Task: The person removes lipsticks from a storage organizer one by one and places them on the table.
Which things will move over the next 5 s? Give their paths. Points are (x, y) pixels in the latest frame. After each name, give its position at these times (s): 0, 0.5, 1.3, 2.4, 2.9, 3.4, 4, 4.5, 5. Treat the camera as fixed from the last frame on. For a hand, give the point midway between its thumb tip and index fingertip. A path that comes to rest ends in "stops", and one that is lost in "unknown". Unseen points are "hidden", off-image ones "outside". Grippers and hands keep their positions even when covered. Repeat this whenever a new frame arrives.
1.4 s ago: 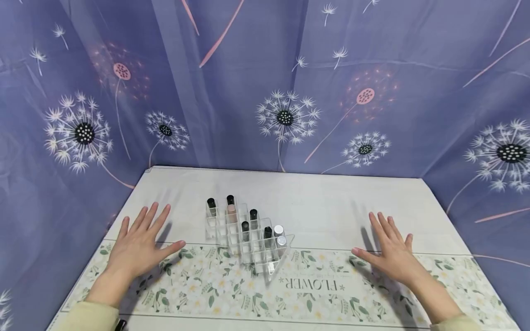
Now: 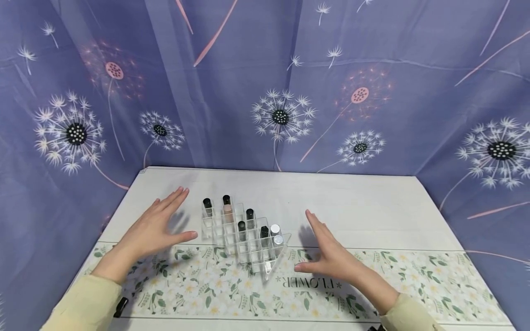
clear plastic lipstick organizer: (243, 240) (243, 240) (243, 240) (243, 241) (246, 242) (252, 244) (266, 248) (276, 251) (283, 254)
black lipstick with gold band: (208, 207) (208, 207) (208, 207) (207, 208) (205, 216) (209, 226) (219, 237) (228, 246) (235, 250)
black lipstick: (227, 202) (227, 202) (227, 202) (226, 203) (224, 207) (228, 215) (236, 224) (244, 229) (251, 232)
rose-gold lipstick: (229, 213) (229, 213) (229, 213) (227, 215) (228, 218) (233, 225) (243, 232) (252, 238) (259, 241)
left hand: (194, 211) (196, 207) (197, 210) (195, 213) (195, 215) (201, 219) (212, 230) (220, 239) (229, 245)
right hand: (303, 238) (291, 244) (278, 251) (275, 251) (281, 249) (292, 248) (308, 249) (319, 248) (327, 249)

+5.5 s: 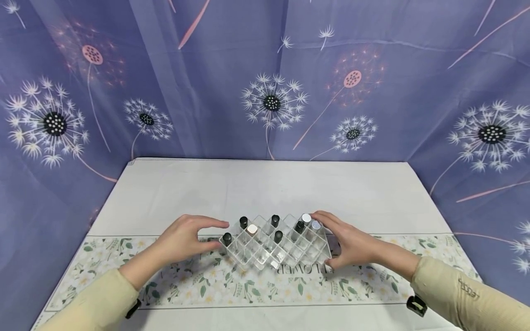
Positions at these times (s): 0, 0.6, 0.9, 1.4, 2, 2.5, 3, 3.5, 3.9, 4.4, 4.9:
black lipstick with gold band: (228, 241) (227, 239) (227, 239) (227, 239) (227, 239) (226, 233) (223, 212) (225, 193) (224, 185) (222, 180) (219, 179)
left hand: (227, 236) (230, 238) (231, 239) (230, 236) (232, 238) (229, 229) (225, 208) (227, 188) (226, 178) (225, 172) (222, 171)

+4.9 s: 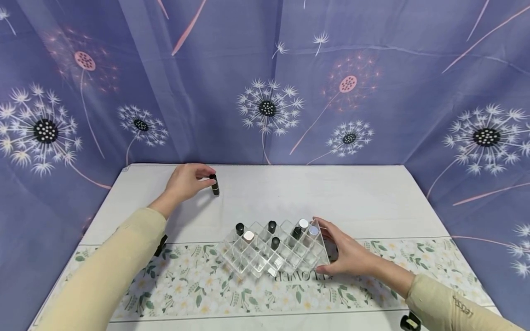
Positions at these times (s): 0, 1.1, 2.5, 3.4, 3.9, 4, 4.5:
black lipstick with gold band: (214, 185) (206, 191) stops
left hand: (217, 177) (209, 184) (218, 196) (240, 222) (243, 226) stops

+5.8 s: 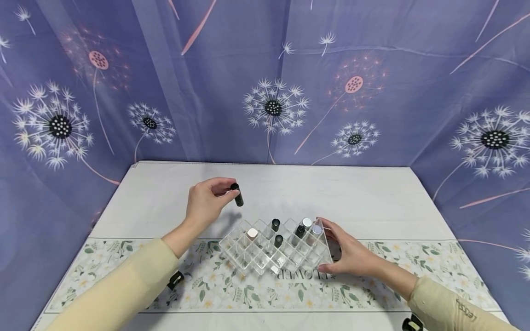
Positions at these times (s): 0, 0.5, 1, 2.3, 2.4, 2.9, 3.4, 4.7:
left hand: (240, 187) (238, 181) (235, 179) (234, 182) (234, 182) (234, 177) (233, 175) (245, 205)

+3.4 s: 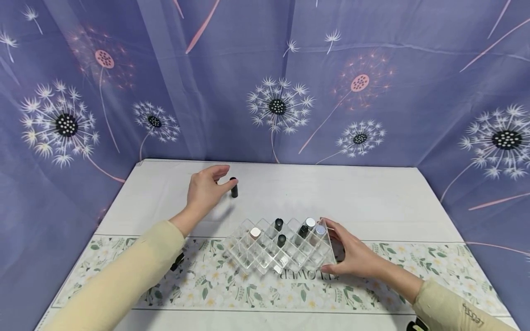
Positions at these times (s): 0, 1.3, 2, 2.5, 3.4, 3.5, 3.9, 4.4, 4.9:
rose-gold lipstick: (255, 234) (255, 234) (255, 234) (255, 234) (256, 234) (255, 234) (255, 233) (256, 229) (256, 216)
left hand: (236, 174) (248, 204) (256, 220) (259, 226) (260, 233) (260, 234) (261, 232) (261, 223) (260, 209)

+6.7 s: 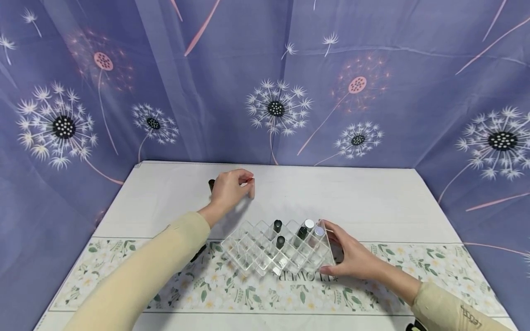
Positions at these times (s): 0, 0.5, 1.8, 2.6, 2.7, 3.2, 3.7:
left hand: (256, 180) (258, 181) (258, 181) (252, 199) (254, 203) (269, 215) (279, 221)

